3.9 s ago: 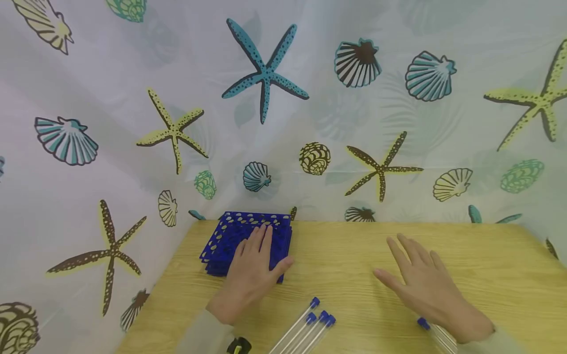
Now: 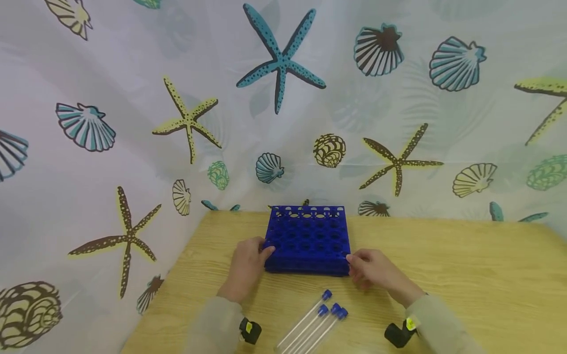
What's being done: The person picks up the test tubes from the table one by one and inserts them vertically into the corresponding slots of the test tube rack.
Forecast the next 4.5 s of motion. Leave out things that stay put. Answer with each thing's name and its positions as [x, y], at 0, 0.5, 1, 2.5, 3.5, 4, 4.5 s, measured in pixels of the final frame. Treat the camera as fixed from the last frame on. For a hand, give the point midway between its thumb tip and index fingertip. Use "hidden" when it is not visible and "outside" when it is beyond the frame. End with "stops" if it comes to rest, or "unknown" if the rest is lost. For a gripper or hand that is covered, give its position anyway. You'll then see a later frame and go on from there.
blue test tube rack: [307, 240] [324, 240] [337, 242] [370, 251] stops
left hand: [272, 243] [287, 243] [299, 243] [329, 255] stops
right hand: [346, 256] [362, 257] [378, 260] [412, 263] [416, 265] [427, 284] [440, 317]

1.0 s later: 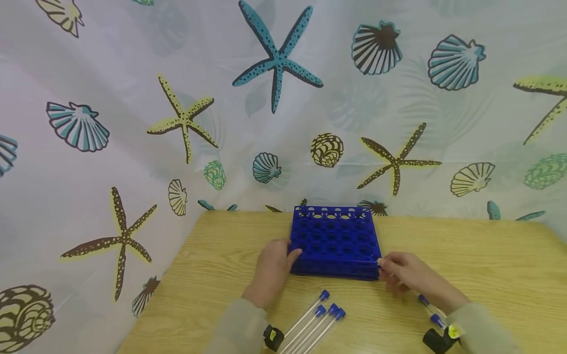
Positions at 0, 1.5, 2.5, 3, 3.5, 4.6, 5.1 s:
blue test tube rack: [335, 243] [368, 251] stops
clear test tube with blue cap: [439, 316] [439, 316] [439, 316] [439, 316] [445, 332] [461, 320] [465, 298]
left hand: [296, 243] [327, 256] stops
right hand: [375, 260] [410, 264] [414, 265] [424, 285] [437, 318] [447, 301] [449, 269]

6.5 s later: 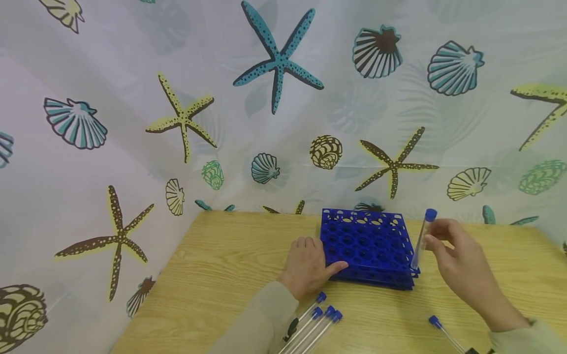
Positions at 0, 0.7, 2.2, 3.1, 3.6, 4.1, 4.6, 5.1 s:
clear test tube with blue cap: [422, 242] [419, 249] [417, 254] stops
right hand: [420, 229] [416, 240] [415, 247] [437, 273] [442, 294] [446, 322] [446, 338] [449, 340]

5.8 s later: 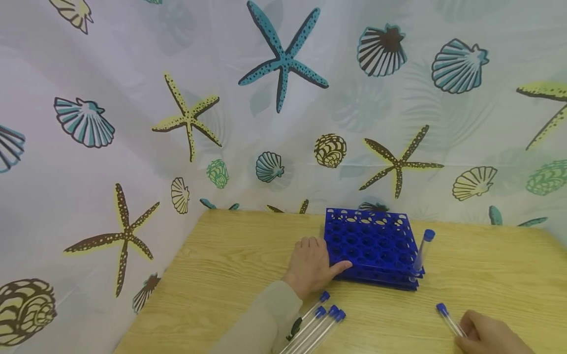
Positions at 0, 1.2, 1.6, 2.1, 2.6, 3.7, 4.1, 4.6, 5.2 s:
clear test tube with blue cap: [460, 332] [460, 302] [456, 282] [442, 251] [434, 231] [419, 236] [416, 241] stops
right hand: [448, 330] [442, 280] [440, 259] [435, 237] [430, 224] [420, 231] [414, 232] stops

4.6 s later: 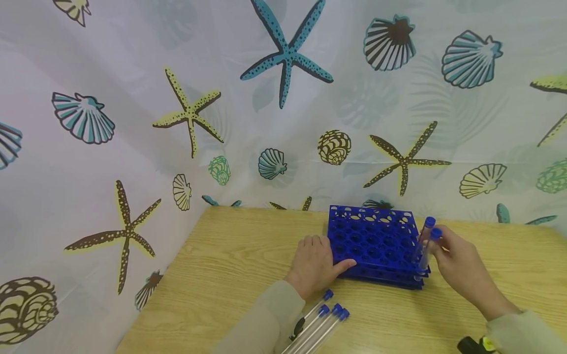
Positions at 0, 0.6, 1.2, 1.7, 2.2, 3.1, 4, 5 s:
left hand: [335, 256] [336, 256] [335, 256] [336, 256] [336, 255] [336, 255] [337, 255] [328, 265]
right hand: [418, 234] [421, 236] [424, 244] [417, 258] [413, 262] [413, 258] [414, 261] [413, 256]

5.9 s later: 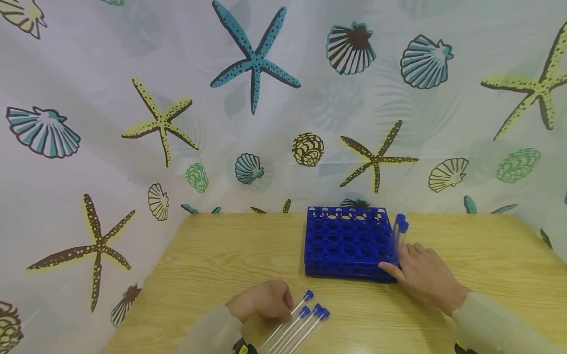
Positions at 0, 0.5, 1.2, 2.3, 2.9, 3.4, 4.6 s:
clear test tube with blue cap: [285, 322] [285, 321] [290, 315] [318, 280] [348, 241] [358, 218] [388, 209]
left hand: [290, 307] [290, 308] [293, 299] [327, 264] [349, 233] [358, 213] [386, 203]

